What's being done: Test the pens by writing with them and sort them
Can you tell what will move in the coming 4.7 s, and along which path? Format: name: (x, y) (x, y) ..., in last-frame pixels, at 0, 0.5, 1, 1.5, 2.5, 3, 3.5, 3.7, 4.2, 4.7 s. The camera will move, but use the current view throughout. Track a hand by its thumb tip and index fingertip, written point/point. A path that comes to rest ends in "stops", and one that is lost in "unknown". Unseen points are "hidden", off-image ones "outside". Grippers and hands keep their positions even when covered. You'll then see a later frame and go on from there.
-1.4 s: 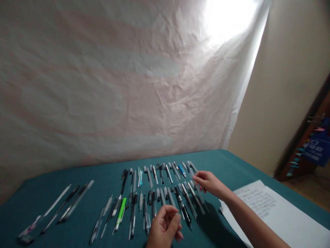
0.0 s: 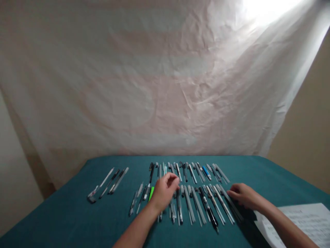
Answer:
frosted translucent pen barrel: (120, 180) (121, 177) (142, 169) (208, 211) (203, 216) hidden hidden hidden hidden hidden
translucent pen cap: (126, 171) (126, 170) (147, 160) (207, 188) (203, 199) hidden hidden hidden hidden hidden
left hand: (177, 180)/(178, 181) (129, 175)/(126, 173) (145, 167)/(145, 165) (209, 195)/(213, 199) (206, 202)/(209, 212) (204, 200)/(209, 209) (206, 201)/(211, 210) stops
right hand: (228, 191)/(232, 197) (240, 198)/(251, 208) (248, 209)/(258, 222) (221, 191)/(220, 199) (202, 200)/(197, 206) (203, 198)/(199, 208) (204, 199)/(201, 210) (204, 198)/(200, 208) (203, 198)/(198, 205) (202, 197)/(197, 207)

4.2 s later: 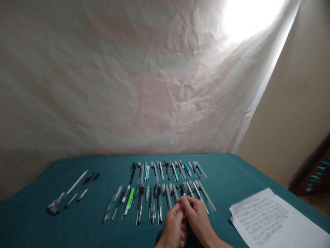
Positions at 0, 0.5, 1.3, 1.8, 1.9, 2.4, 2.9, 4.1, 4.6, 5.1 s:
frosted translucent pen barrel: hidden hidden hidden hidden hidden (186, 225) (187, 227) (184, 217) (180, 197) (171, 191)
translucent pen cap: hidden hidden hidden (192, 177) (200, 174) (204, 182) stops
left hand: (184, 200)/(190, 206) (184, 202)/(189, 206) (187, 205)/(187, 199) (180, 200)/(188, 205) (179, 198)/(187, 205) (186, 206)/(192, 209) (188, 207)/(192, 215) (180, 195)/(185, 196) (169, 188)/(173, 191) (168, 190)/(168, 188)
right hand: (181, 197)/(177, 205) (180, 196)/(176, 206) (181, 197)/(175, 206) (195, 176)/(190, 179) (200, 173)/(197, 178) (204, 183)/(205, 185) (205, 181)/(207, 187) (205, 181)/(205, 185) (204, 178)/(205, 183) (187, 188)/(189, 200)

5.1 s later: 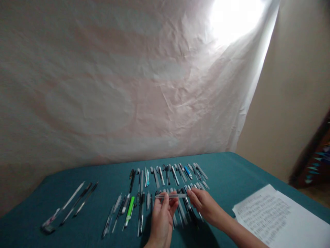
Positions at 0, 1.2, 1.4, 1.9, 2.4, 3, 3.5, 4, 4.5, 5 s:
right hand: (188, 192)/(191, 204) (188, 197)/(191, 201) (188, 198)/(190, 199) (190, 194)/(192, 204) (190, 196)/(192, 203) (191, 194)/(191, 205) (190, 195)/(191, 205) (192, 199)/(191, 198) (212, 185)/(211, 185) (211, 190)/(210, 188)

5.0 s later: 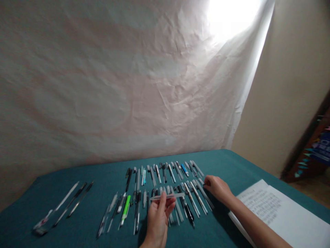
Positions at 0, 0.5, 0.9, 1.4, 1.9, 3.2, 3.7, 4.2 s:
frosted translucent pen barrel: (168, 197) (168, 197) (168, 198) (169, 199) (169, 199) (165, 197) (166, 198) (180, 208)
thin black ink refill: hidden hidden hidden hidden hidden (211, 184) (211, 193) hidden
left hand: (166, 195)/(168, 195) (166, 195)/(168, 195) (167, 195)/(169, 195) (169, 196)/(170, 196) (169, 195)/(169, 196) (162, 194)/(165, 195) (163, 194)/(167, 196) (176, 200)/(178, 202)
right hand: (206, 187)/(206, 185) (205, 186)/(206, 186) (192, 188)/(191, 193) (188, 208)/(185, 208) (187, 209)/(188, 210) (226, 197)/(228, 203) (222, 201)/(227, 207) (195, 208)/(196, 212)

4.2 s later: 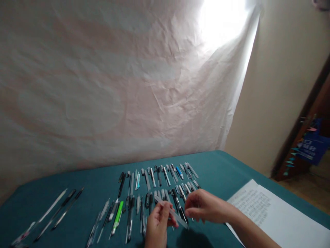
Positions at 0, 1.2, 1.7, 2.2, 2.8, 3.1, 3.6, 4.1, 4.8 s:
frosted translucent pen barrel: (173, 213) (210, 197) (205, 195) stops
clear pen with black grip: (68, 209) (68, 209) (68, 209) (80, 200) (92, 191) (131, 189) (133, 196) (132, 201) (132, 200)
right hand: (188, 212)/(189, 216) (210, 195)/(217, 201) (203, 195)/(209, 199) outside (122, 221)/(124, 223) (137, 175)/(138, 181) (138, 179)/(141, 186) (138, 179)/(138, 185) (137, 181)/(137, 187)

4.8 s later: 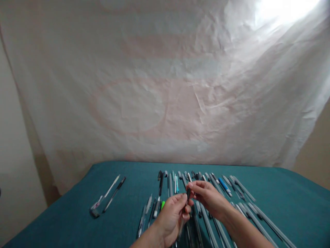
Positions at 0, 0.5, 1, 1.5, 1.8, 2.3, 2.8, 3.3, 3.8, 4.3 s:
clear pen with black grip: (186, 205) (185, 208) (184, 207) (185, 206) (186, 207) (186, 208) (187, 209) (186, 209) (192, 217) (145, 182)
thin dark ink refill: hidden hidden hidden hidden hidden hidden hidden hidden (205, 168) (154, 182)
left hand: (188, 194)/(193, 199) (189, 194)/(193, 200) (186, 193)/(191, 201) (187, 193)/(192, 202) (187, 194)/(193, 203) (188, 196)/(194, 203) (189, 197)/(196, 204) (189, 196)/(194, 204) (198, 216)/(201, 227) (153, 169)/(152, 171)
right hand: (189, 185)/(188, 191) (190, 184)/(189, 193) (191, 182)/(186, 190) (190, 184)/(186, 191) (189, 188)/(188, 193) (189, 187)/(191, 195) (196, 178)/(194, 177) (191, 190)/(190, 194) (208, 157)/(208, 159) (154, 164)/(155, 169)

